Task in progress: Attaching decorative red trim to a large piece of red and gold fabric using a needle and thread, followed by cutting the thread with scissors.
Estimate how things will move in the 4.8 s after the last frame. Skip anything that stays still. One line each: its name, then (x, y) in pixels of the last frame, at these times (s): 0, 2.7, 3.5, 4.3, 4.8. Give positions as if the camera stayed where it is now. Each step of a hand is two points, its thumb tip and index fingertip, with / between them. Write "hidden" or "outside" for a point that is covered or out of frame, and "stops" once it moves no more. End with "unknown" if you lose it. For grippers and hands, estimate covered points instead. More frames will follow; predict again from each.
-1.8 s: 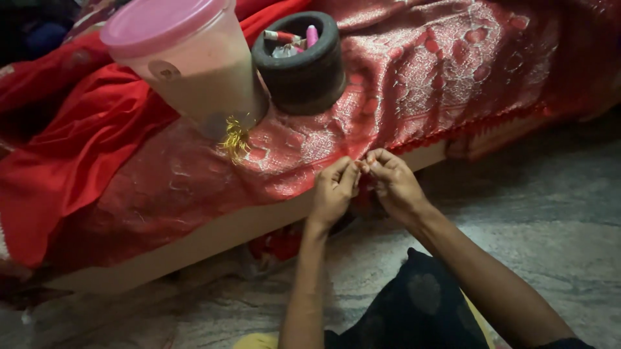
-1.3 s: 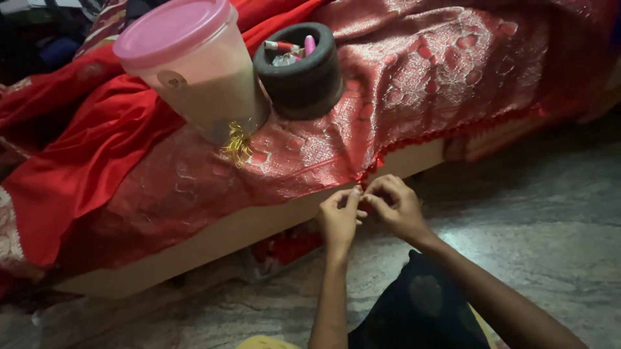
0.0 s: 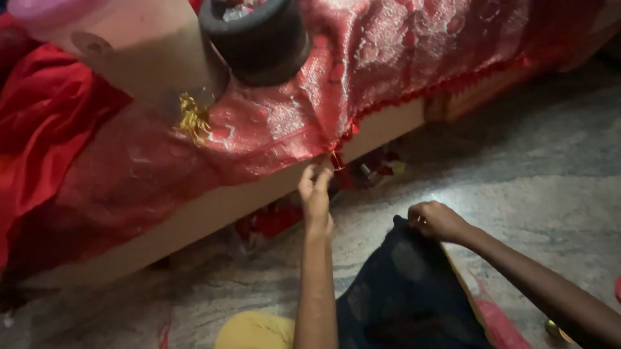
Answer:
thin metal needle: hidden hidden hidden (379, 153) (367, 157)
gold thread strand: (336, 161) (347, 176) (345, 161) (342, 152) (343, 156)
red thread tassel: (339, 171) (349, 178) (347, 164) (343, 157) (341, 162)
left hand: (323, 170)/(325, 165) (348, 178)/(346, 173) (344, 163)/(348, 162) (340, 156)/(344, 153) (340, 157)/(344, 154)
right hand: (413, 231)/(412, 226) (391, 186)/(384, 184) (390, 165)/(384, 163) (386, 159)/(380, 152) (357, 158)/(354, 155)

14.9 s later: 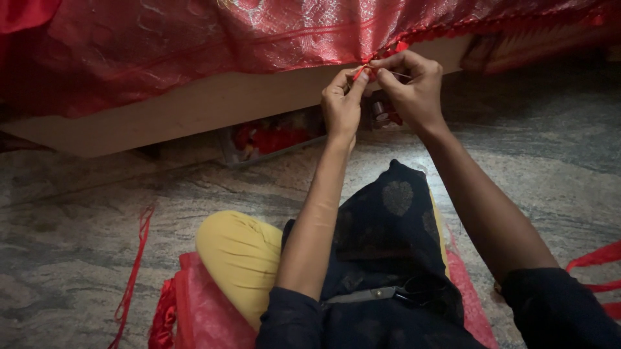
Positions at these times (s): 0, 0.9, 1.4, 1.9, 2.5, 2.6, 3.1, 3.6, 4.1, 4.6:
thin metal needle: (398, 74) (396, 74) (390, 74) (383, 73) (385, 93) hidden hidden hidden hidden hidden
gold thread strand: (367, 67) (367, 67) (361, 69) (359, 70) (357, 75) (358, 75) stops
red thread tassel: (361, 73) (361, 74) (356, 76) (354, 76) (355, 81) (356, 81) (359, 83) (357, 83) (357, 87) (360, 82)
left hand: (365, 72)/(369, 70) (364, 72)/(367, 70) (359, 73)/(358, 71) (356, 74)/(355, 70) (355, 78)/(359, 73) (355, 79)/(359, 74) (359, 82)/(364, 79) (360, 84)/(362, 81) (361, 84)/(364, 80) (362, 84)/(368, 81)
right hand: (381, 68)/(377, 64) (379, 69)/(375, 64) (375, 69)/(371, 66) (368, 69)/(365, 67) (388, 101)/(385, 100) (394, 147)/(391, 147) (381, 141)/(376, 130) (365, 89)/(372, 85) (366, 73)/(366, 63) (382, 64)/(380, 65)

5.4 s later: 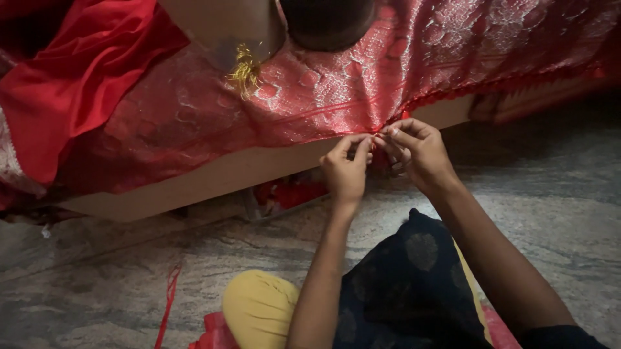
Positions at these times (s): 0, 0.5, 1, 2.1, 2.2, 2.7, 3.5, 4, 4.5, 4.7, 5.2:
left hand: (368, 136)/(369, 133) (372, 149)/(374, 146) (373, 139)/(373, 139) (364, 127)/(363, 133) (364, 116)/(372, 124) (369, 137)/(367, 136) (374, 139)/(381, 144) (367, 147)/(360, 137) (382, 151)/(378, 142) (384, 154)/(383, 145) (361, 144)/(361, 140)
right hand: (395, 128)/(392, 130) (392, 131)/(390, 131) (391, 131)/(390, 131) (395, 133)/(393, 132) (395, 132)/(394, 131) (395, 136)/(393, 135) (394, 140)/(393, 139) (392, 149)/(392, 149) (387, 156)/(386, 152) (388, 155)/(386, 152) (400, 144)/(401, 142)

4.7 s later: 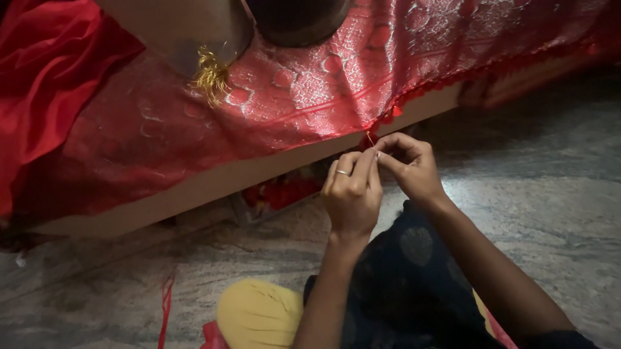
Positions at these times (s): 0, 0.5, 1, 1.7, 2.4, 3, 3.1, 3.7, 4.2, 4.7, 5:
gold thread strand: (371, 141) (363, 136) (365, 138) (370, 141) (365, 132) (362, 125) (364, 126) (354, 139) stops
left hand: (372, 155)/(371, 146) (348, 146)/(348, 141) (338, 140)/(341, 145) (365, 140)/(360, 139) (358, 132)/(358, 135) (349, 138)/(341, 133) (353, 141)/(340, 135) (363, 136)/(337, 138) stops
right hand: (378, 154)/(376, 151) (390, 143)/(390, 141) (386, 137)/(386, 135) (383, 145)/(384, 143) (394, 156)/(398, 147) (407, 285)/(405, 282) (399, 288)/(403, 286) (411, 125)/(412, 122) (400, 126)/(402, 127) (403, 122)/(401, 124) (404, 123)/(402, 123)

